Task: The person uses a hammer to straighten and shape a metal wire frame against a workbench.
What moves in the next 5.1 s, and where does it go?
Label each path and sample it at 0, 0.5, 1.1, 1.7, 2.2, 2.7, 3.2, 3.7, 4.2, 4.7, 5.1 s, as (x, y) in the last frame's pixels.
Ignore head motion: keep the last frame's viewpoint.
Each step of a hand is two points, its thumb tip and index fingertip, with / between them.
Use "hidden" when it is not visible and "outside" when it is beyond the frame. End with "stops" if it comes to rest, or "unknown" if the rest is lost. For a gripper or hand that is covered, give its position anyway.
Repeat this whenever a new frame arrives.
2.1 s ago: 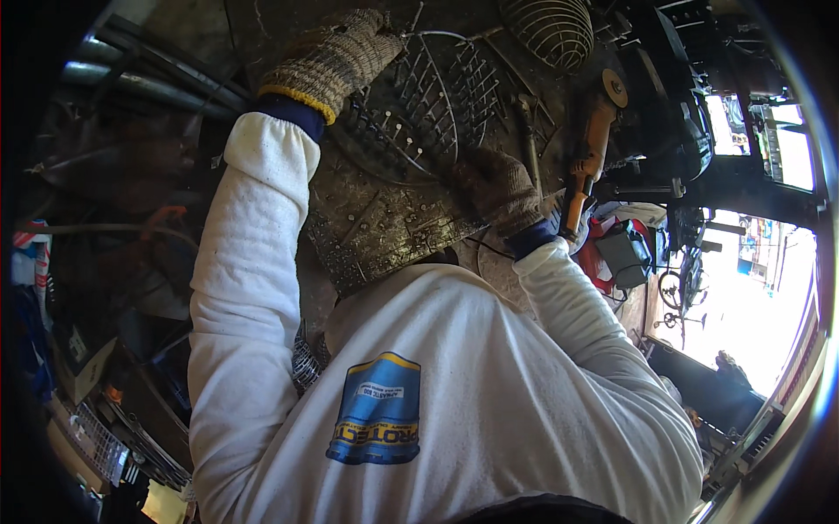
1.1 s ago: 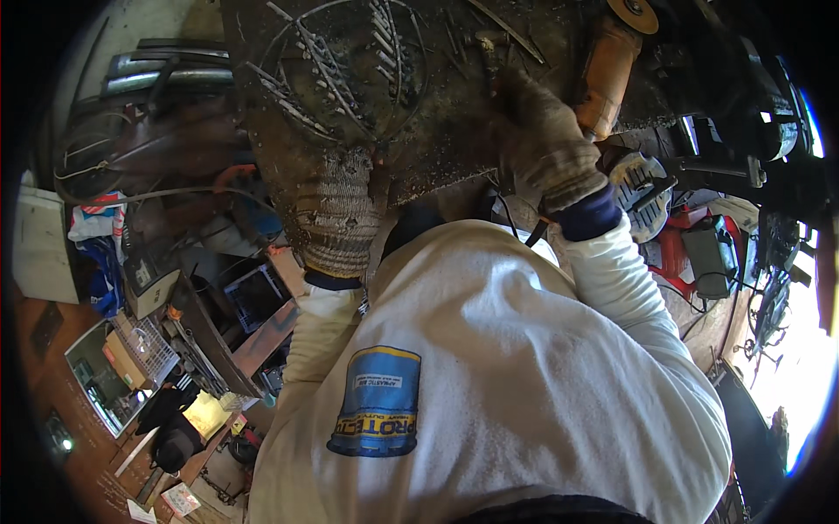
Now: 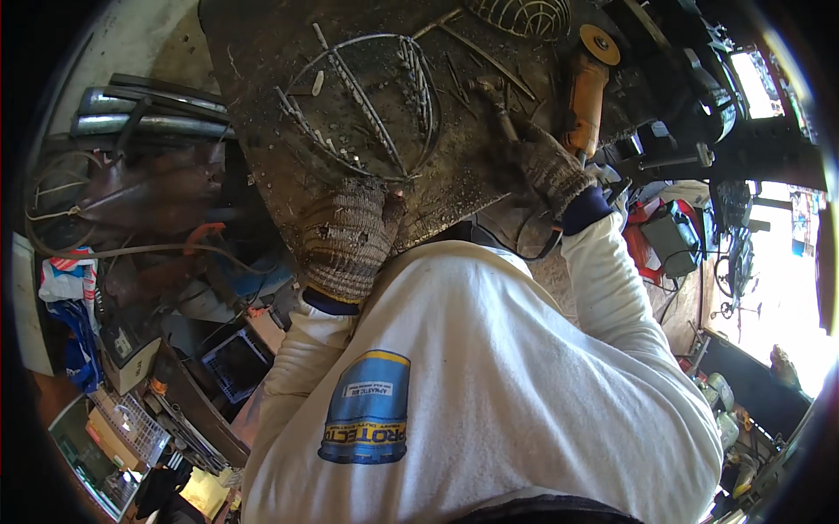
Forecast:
metal-handled hammer: (502, 118) (514, 111) (454, 179) (472, 116) (466, 86) (468, 84) (441, 61) (468, 163) (454, 182) stops
left hand: (395, 198)/(375, 183) (369, 200)/(349, 199) (364, 188)/(350, 180) (366, 189)/(358, 182) (297, 184)/(288, 175) (272, 111)/(255, 99) (280, 110)/(281, 92) (279, 107)/(272, 109) stops
right hand: (500, 147)/(500, 127) (521, 150)/(501, 108) (482, 212)/(477, 160) (484, 172)/(480, 127) (482, 140)/(482, 106) (490, 137)/(485, 112) (472, 115)/(464, 93) (489, 208)/(486, 168) (483, 226)/(482, 178) (482, 224)/(487, 174) (480, 221)/(486, 168)

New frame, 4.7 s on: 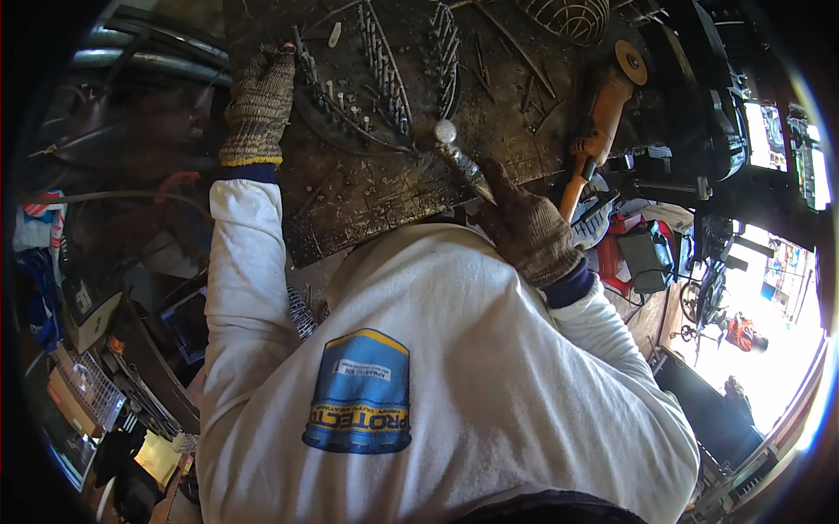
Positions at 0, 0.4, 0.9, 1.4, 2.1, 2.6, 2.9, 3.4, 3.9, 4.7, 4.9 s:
curved metal wire frame: (378, 75) (375, 71) (378, 66) (352, 75) (355, 87) (369, 76) (370, 77) (379, 47) (248, 54) (243, 148) (240, 150)
metal-handled hammer: (464, 165) (471, 162) (492, 158) (533, 128) (545, 83) (530, 89) (531, 85) (531, 85) (508, 108) outside outside
left hand: (290, 50)/(272, 54) (287, 56)/(273, 58) (287, 52)/(277, 58) (234, 82)/(240, 73) (231, 97)/(242, 84) (267, 78)/(269, 71) (274, 85)/(270, 66) (265, 46)/(272, 27) (134, 137)/(152, 130) (180, 180)/(198, 165) (183, 182)/(202, 167)
right hand: (480, 211)/(493, 161) (480, 208)/(495, 155) (492, 205)/(498, 162) (491, 178)/(484, 166) (505, 148)/(491, 143) (498, 134)/(511, 117) (458, 125)/(462, 105) (435, 117)/(443, 122) (493, 148)/(519, 141) (547, 2)/outside (552, 16)/outside

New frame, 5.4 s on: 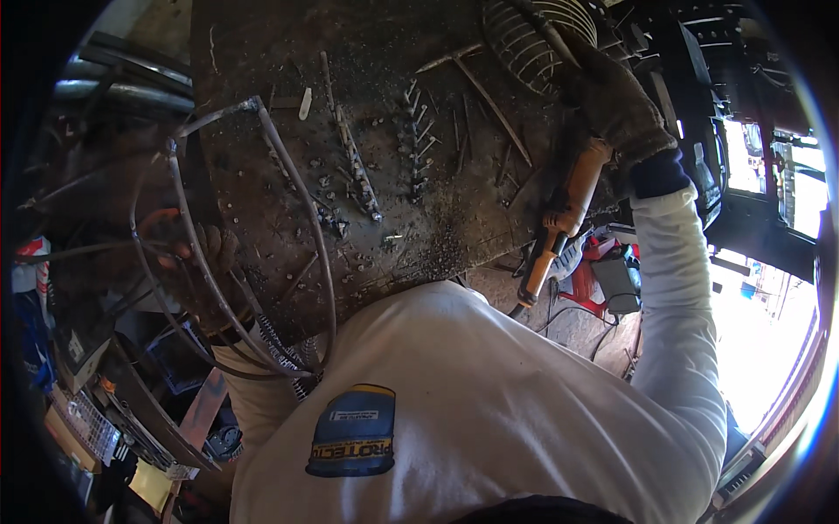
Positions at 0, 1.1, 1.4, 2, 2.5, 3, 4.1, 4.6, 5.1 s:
curved metal wire frame: (232, 240) (258, 222) (327, 169) (350, 153) (351, 154) (356, 148) (362, 147) (355, 142) (347, 148)
metal-handled hammer: (553, 37) (500, 159) (493, 186) (517, 239) stops
left hand: (163, 266)/(183, 254) (166, 260)/(184, 252) (170, 207)/(183, 196) (231, 134)/(234, 122) (237, 120)/(236, 111) (257, 124)/(248, 118) (255, 131)/(251, 115) (235, 133)/(239, 115) (244, 122)/(241, 115)
right hand: (555, 76)/(549, 38) (500, 200)/(500, 161) (480, 224)/(494, 167) (432, 229)/(422, 202) (418, 239)/(412, 224) (414, 213)/(410, 205) (412, 216)/(412, 206) (411, 219)/(409, 210) (418, 206)/(405, 205)

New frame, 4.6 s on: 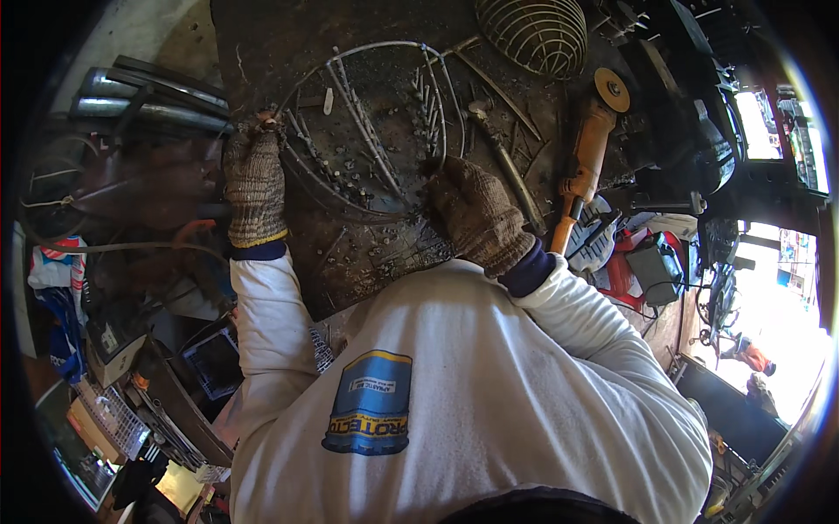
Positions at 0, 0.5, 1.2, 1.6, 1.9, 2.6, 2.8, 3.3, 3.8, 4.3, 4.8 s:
left hand: (266, 129)/(268, 116) (273, 118)/(270, 114) (279, 119)/(276, 114) (281, 125)/(275, 121) (280, 124)/(277, 119) (281, 122)/(277, 115) (281, 120)/(275, 117) (282, 123)/(273, 117) (284, 134)/(276, 125) (282, 138)/(275, 123) (261, 182)/(244, 172)
right hand: (429, 193)/(428, 187) (435, 182)/(424, 184) (424, 183)/(426, 177) (433, 182)/(435, 177) (458, 159)/(455, 150) (431, 172)/(434, 151) (430, 172)/(435, 153) (441, 167)/(446, 151) (426, 195)/(429, 190) (421, 202)/(423, 195) (460, 183)/(466, 152)

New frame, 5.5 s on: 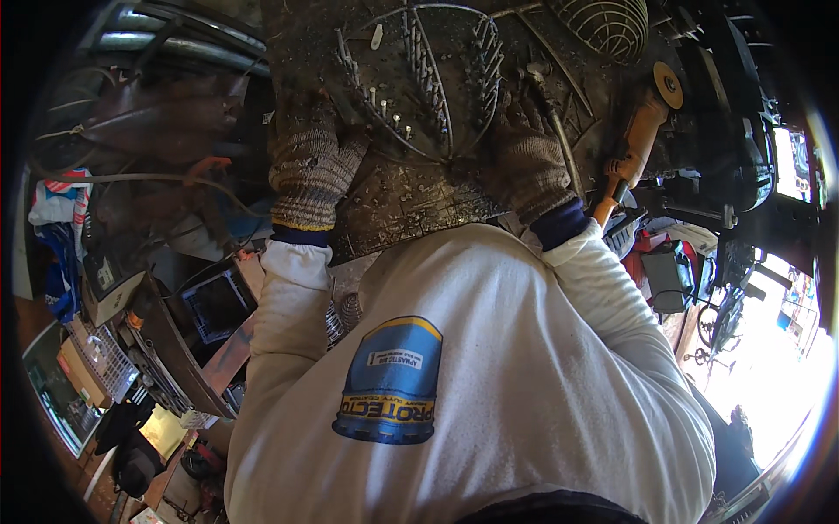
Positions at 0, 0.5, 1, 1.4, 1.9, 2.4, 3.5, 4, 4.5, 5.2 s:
left hand: (358, 133)/(319, 86) (372, 140)/(324, 86) (335, 78)/(315, 49) (316, 47)/(306, 31) (319, 75)/(312, 56) (320, 60)/(309, 41) (327, 74)/(318, 57) (330, 73)/(320, 51) (335, 76)/(324, 57) (324, 70)/(318, 58)
right hand: (472, 147)/(501, 92) (470, 149)/(496, 99) (486, 134)/(488, 116) (492, 122)/(490, 110) (486, 126)/(484, 117) (486, 130)/(481, 114) (488, 125)/(492, 110) (490, 130)/(480, 120) (476, 137)/(476, 139) (472, 142)/(477, 136)

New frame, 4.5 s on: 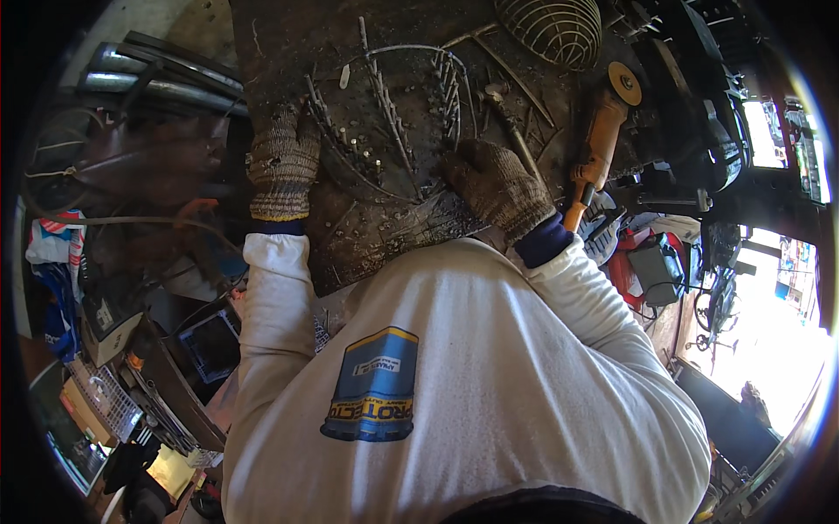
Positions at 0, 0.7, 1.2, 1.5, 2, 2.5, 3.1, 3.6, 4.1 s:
curved metal wire frame: (391, 122) (390, 118) (386, 106) (387, 110) (390, 109) (396, 112) stops
left hand: (309, 117)/(298, 99) (298, 113)/(292, 100) (293, 106)/(286, 93) (294, 110)/(288, 97) (295, 88)/(289, 77) (335, 67)/(327, 54) (341, 60)/(329, 53) (364, 49)/(327, 49) (360, 49)/(325, 49)
right hand: (442, 162)/(444, 165) (439, 168)/(445, 161) (451, 156)/(446, 144) (450, 160)/(449, 153) (440, 168)/(444, 163) (437, 167)/(441, 162) (439, 171)/(449, 157) (436, 169)/(439, 166) (433, 175)/(440, 164)

